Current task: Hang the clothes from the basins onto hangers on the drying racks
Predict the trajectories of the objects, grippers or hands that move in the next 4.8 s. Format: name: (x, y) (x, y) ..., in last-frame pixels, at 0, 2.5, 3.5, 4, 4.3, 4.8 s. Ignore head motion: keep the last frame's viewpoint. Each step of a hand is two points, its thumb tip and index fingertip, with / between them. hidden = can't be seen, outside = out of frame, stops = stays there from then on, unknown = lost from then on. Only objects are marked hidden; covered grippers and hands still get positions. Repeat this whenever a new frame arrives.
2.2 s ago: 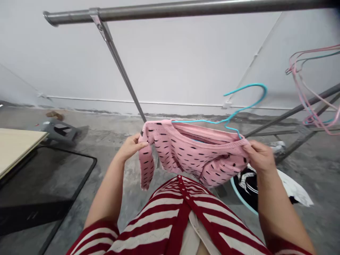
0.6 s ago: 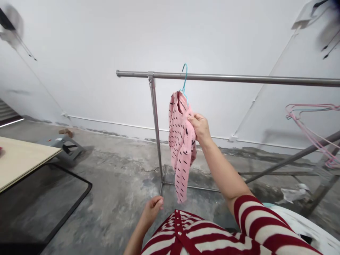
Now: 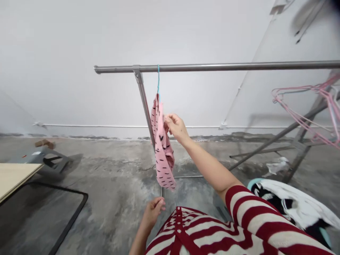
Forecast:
pink sweater with black dashes: (162, 145) (254, 122) stops
teal hanger: (158, 86) hidden (174, 88) stops
white top with blue trim: (300, 204) (296, 165) (302, 179) (317, 183) (322, 186) (303, 179)
left hand: (164, 199)/(164, 200) (274, 187)/(275, 188) (266, 197)/(256, 179) (266, 189)/(257, 168) (258, 173)/(258, 175) (270, 171)/(269, 176)
right hand: (165, 118)/(165, 121) (277, 194)/(267, 190) unknown

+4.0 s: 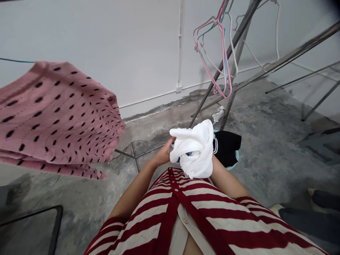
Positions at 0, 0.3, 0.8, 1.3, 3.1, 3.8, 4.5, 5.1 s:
white top with blue trim: (193, 148) (196, 150) (171, 156) (174, 147) (159, 166) (150, 143) (155, 147) (159, 154)
white hanger: (229, 47) (229, 47) (229, 47) (229, 47) hidden (253, 128) (188, 144) (179, 130)
left hand: (180, 155)/(178, 136) (173, 144)/(176, 143) (177, 140)/(178, 144) (151, 137)/(152, 132) (144, 153)/(146, 148) (139, 126)/(141, 125) (156, 144)/(158, 139) (159, 132)/(157, 132)

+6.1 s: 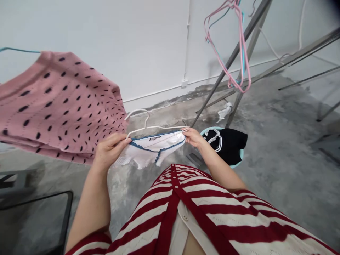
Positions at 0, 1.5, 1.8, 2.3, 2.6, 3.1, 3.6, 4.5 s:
white top with blue trim: (154, 150) (165, 141) (167, 144) (162, 142) (162, 139) (176, 144) (174, 145) (146, 118)
white hanger: (149, 128) (158, 122) (157, 123) (146, 124) (149, 122) (165, 118) (171, 123) (101, 39)
left hand: (129, 141)/(130, 139) (133, 133)/(134, 134) (127, 136)/(130, 136) (123, 137)/(124, 137) (127, 135)/(128, 136) (132, 135)/(128, 126) (127, 138)/(130, 134) (132, 162)/(135, 164)
right hand: (181, 133)/(181, 132) (195, 125)/(193, 125) (190, 128)/(190, 126) (198, 123)/(202, 122) (202, 126)/(199, 113) (198, 130)/(203, 131) (198, 143)/(205, 141) (93, 100)/(108, 95)

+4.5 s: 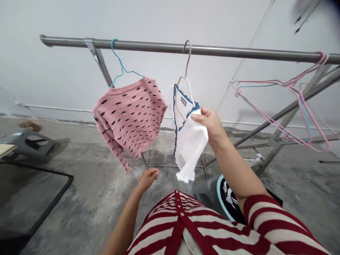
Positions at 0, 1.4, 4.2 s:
white top with blue trim: (188, 138) (170, 110) (170, 110)
black top with white-striped collar: (234, 202) (249, 199) (212, 147)
left hand: (158, 172)/(159, 175) (187, 182)/(185, 185) (207, 147)/(202, 135)
right hand: (190, 116)/(193, 116) (223, 196)/(224, 197) unknown

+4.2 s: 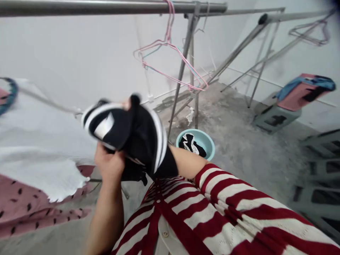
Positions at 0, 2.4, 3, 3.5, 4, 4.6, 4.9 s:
black top with white-striped collar: (130, 140) (126, 159) (115, 161) (130, 183) (123, 197) (117, 177) (129, 156)
pink hanger: (170, 62) (170, 62) (170, 62) (170, 62) (172, 66) (163, 85) (171, 124)
left hand: (124, 144)/(112, 135) (97, 142)/(97, 137) (66, 174)/(63, 164) unknown

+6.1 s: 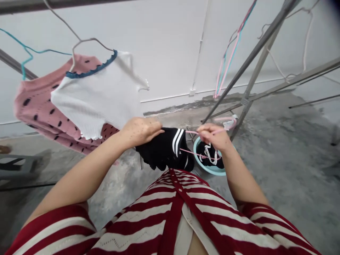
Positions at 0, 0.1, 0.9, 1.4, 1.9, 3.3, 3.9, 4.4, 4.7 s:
black top with white-striped collar: (165, 149) (163, 148) (128, 154) (129, 151) (141, 143) (152, 141) (155, 140) (152, 147) (150, 147)
pink hanger: (202, 140) (199, 131) (162, 135) (127, 113) (150, 121) (168, 117) (188, 110) (170, 117) (150, 125)
left hand: (161, 130)/(155, 130) (158, 125)/(153, 125) (87, 142)/(89, 137) (81, 138)/(77, 134) (94, 138)/(94, 133) (115, 130)/(119, 128) (94, 135)/(98, 133) (115, 137)/(118, 126) (133, 127)/(136, 126)
right hand: (201, 131)/(201, 130) (217, 122)/(217, 122) (174, 129)/(171, 128) (169, 121)/(169, 121) (188, 122)/(186, 115) (189, 125)/(187, 122) (205, 122)/(206, 119) (195, 123)/(196, 121) (191, 123)/(190, 116)

